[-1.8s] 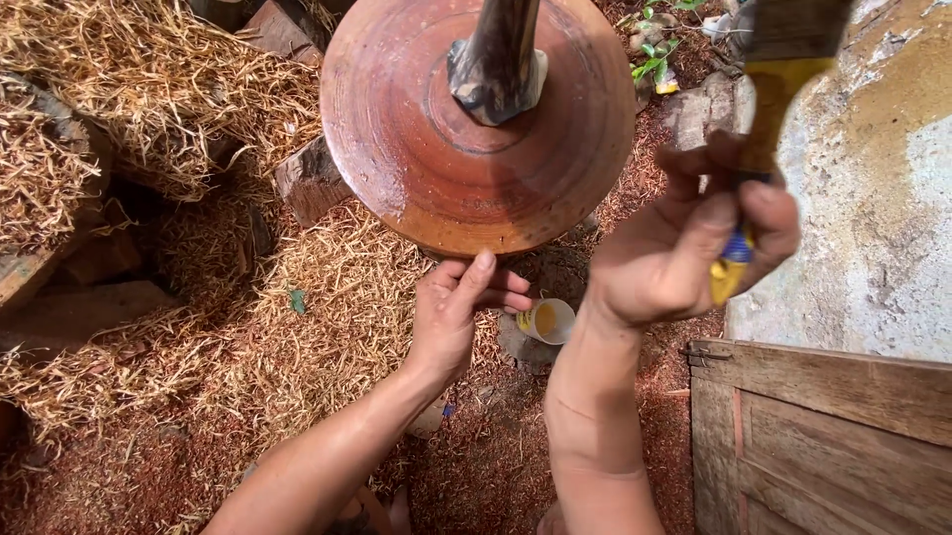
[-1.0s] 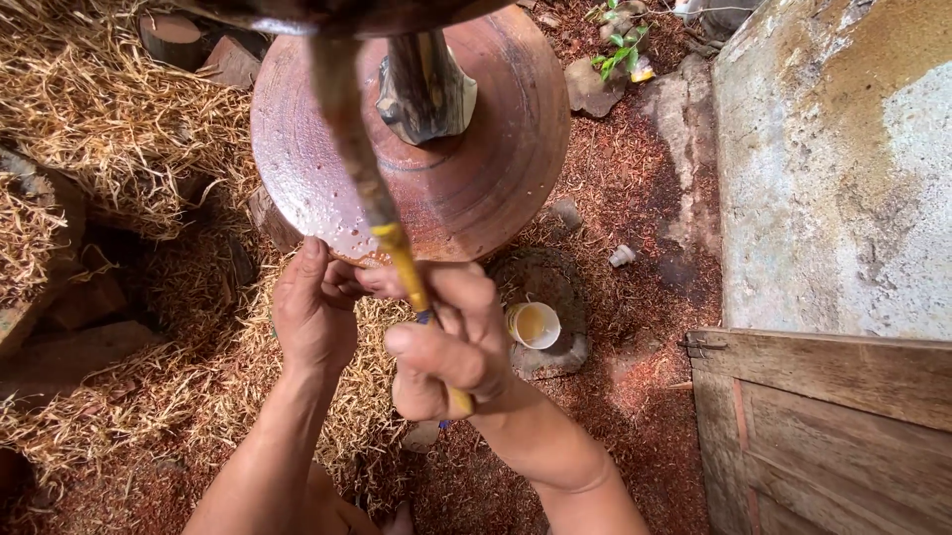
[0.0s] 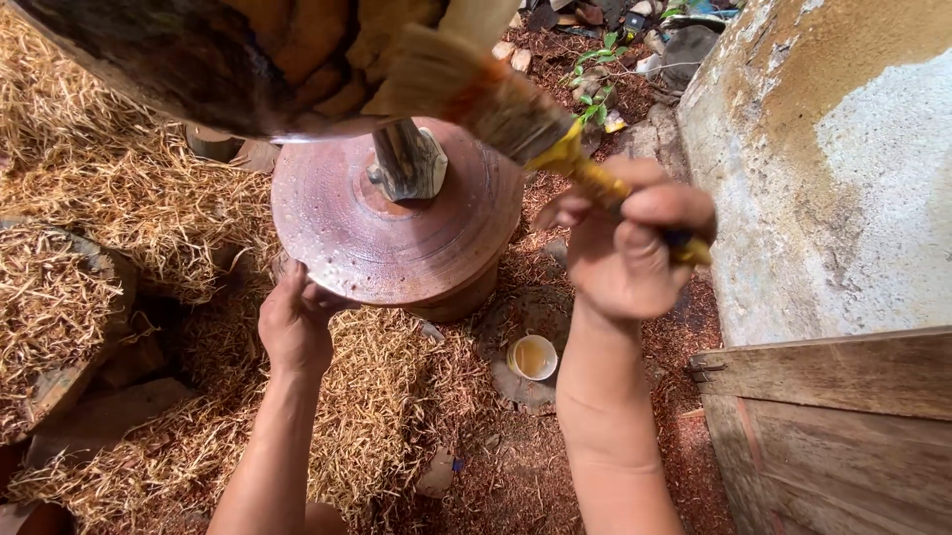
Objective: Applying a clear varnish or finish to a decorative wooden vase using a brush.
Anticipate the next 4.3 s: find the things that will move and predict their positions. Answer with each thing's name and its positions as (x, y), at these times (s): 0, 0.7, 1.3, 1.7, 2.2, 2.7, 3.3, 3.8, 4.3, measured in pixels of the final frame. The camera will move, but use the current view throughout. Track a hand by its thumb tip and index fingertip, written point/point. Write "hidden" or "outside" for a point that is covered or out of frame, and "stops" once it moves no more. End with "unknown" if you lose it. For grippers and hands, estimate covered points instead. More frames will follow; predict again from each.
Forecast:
yellow-handled paintbrush: (562, 153) (370, 315) (344, 266) (593, 117) (614, 137) (449, 218) (321, 274) (402, 172) (485, 123)
round wooden turntable: (399, 190) (410, 180) (416, 170) (418, 179) (416, 189) (407, 170) (410, 174) stops
yellow and black wooden vase: (320, 59) (370, 60) (390, 89) (388, 87) (380, 79) (359, 44) (345, 52) (344, 65) (370, 84)
left hand: (289, 269)/(315, 281) (330, 273)/(348, 296) (316, 288)/(360, 293) (324, 291)/(346, 299) (336, 292)/(353, 305) (365, 293)/(383, 309) (338, 276)/(350, 286) (389, 290)/(401, 302) (340, 284)/(372, 281)
right hand: (635, 230)/(629, 214) (436, 402)/(407, 374) (437, 309)/(423, 301) (611, 197)/(617, 178) (647, 218)/(650, 199) (494, 295)/(495, 291) (407, 389)/(360, 342) (426, 240)/(417, 233) (514, 173)/(507, 165)

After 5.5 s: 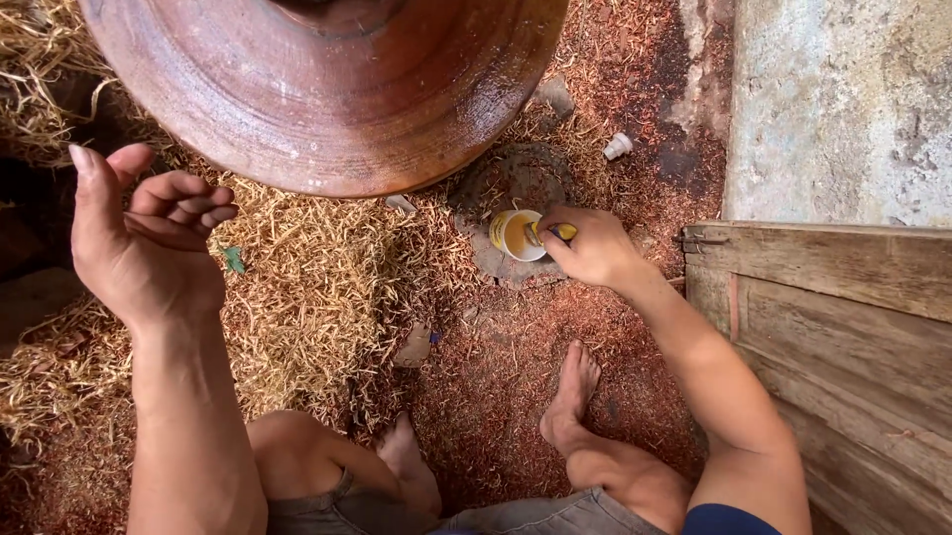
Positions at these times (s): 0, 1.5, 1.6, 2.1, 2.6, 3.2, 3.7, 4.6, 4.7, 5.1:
yellow-handled paintbrush: (550, 233) (642, 171) (523, 41) outside outside outside (312, 67) (364, 103) (387, 9) (399, 9)
round wooden turntable: (327, 45) (327, 45) outside outside outside outside outside outside outside outside
left hand: (75, 173)/(152, 175) (130, 107)/(195, 111) (170, 94)/(233, 112) (195, 91)/(256, 93) (213, 73)/(264, 98) (276, 101)/(333, 125) (366, 128)/(396, 153) (320, 104)/(350, 126) (349, 118)/(374, 137) (283, 109)/(341, 130)
right hand: (545, 233)/(542, 228) (725, 218)/(717, 197) (613, 128)/(586, 105) (438, 45)/(367, 44) outside (424, 13)/outside (379, 132)/(321, 137) (417, 196)/(376, 168) (453, 66)/(405, 74) (476, 78)/(420, 77)

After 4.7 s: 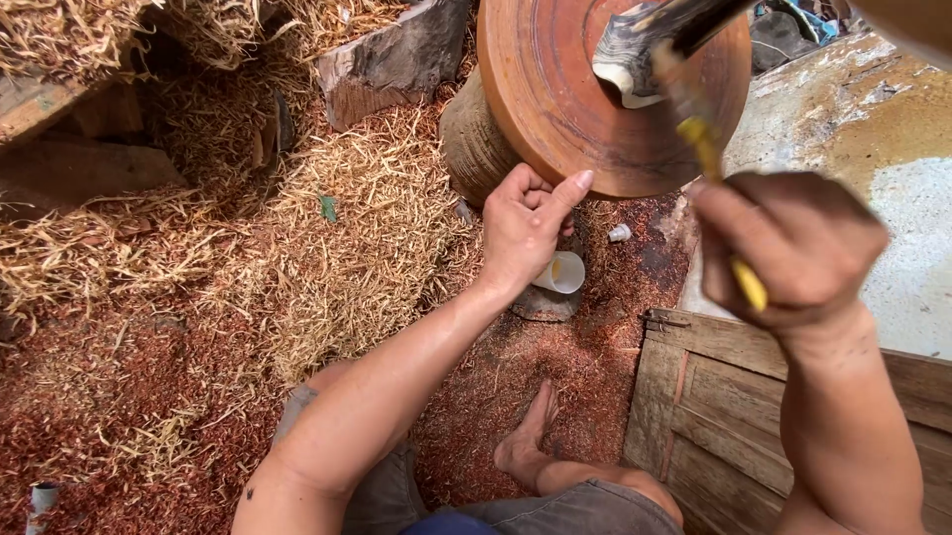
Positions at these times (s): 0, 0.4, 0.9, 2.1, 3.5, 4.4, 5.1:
yellow-handled paintbrush: (704, 152) (709, 154) (766, 136) (759, 130) (709, 136) (858, 69) (833, 113)
round wooden turntable: (613, 67) (617, 86) (623, 81) (627, 80) (632, 71) (626, 60) (638, 52)
yellow and black wooden vase: (692, 27) (711, 42) (708, 44) (686, 50) (681, 30) (659, 23) (663, 22)
left hand: (581, 180)/(563, 194) (539, 154)/(535, 178) (589, 194)/(582, 212) (546, 148)/(538, 179) (548, 139)/(544, 152) (542, 142)/(548, 173) (603, 181)/(592, 194)
right hand: (721, 194)/(701, 187) (731, 206)/(712, 193) (763, 200)/(757, 185) (772, 183)/(738, 167) (725, 179)/(704, 175) (865, 144)/(829, 111) (797, 168)/(778, 153)

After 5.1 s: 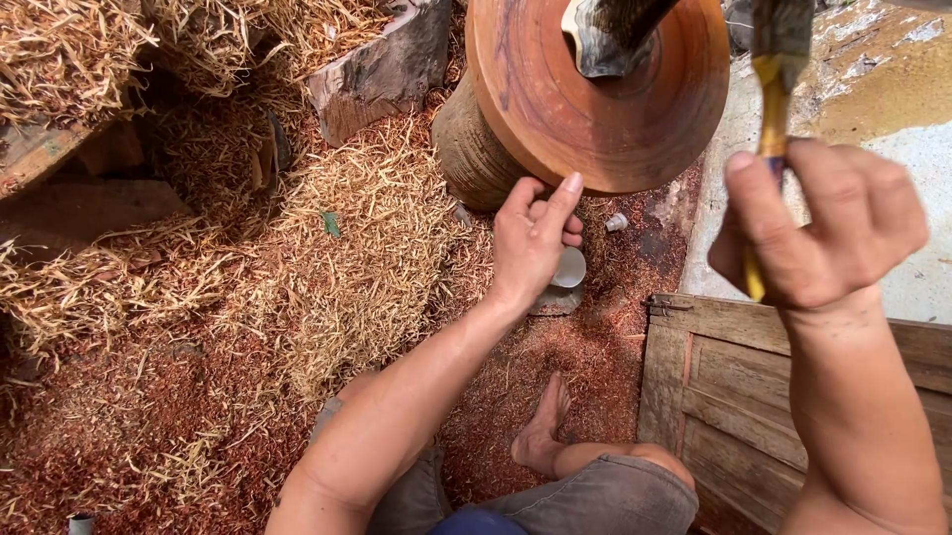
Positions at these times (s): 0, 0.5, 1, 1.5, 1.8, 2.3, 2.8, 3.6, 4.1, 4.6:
yellow-handled paintbrush: (773, 104) (772, 103) (787, 138) (841, 136) (719, 143) (855, 146) (738, 131) (928, 153) (903, 319) (947, 333)
round wooden turntable: (597, 56) (580, 71) (602, 76) (594, 90) (586, 87) (597, 91) (606, 94) (607, 52) stops
yellow and black wooden vase: (617, 27) (595, 54) (624, 65) (610, 82) (616, 81) (641, 82) (650, 81) outside stops
left hand: (572, 182)/(564, 195) (511, 145)/(516, 169) (594, 193)/(585, 205) (506, 140)/(500, 165) (564, 192)/(557, 206) (521, 164)/(522, 193) (518, 157)/(521, 186) (404, 104)/(429, 138) (512, 504)/(430, 479) unknown
right hand: (747, 158)/(727, 145) (756, 153)/(750, 153) (763, 206)/(782, 189) (840, 182)/(856, 159) (702, 214)/(727, 197) (842, 194)/(862, 175) (692, 186)/(701, 171) outside (931, 319)/(933, 307) outside/(928, 315)

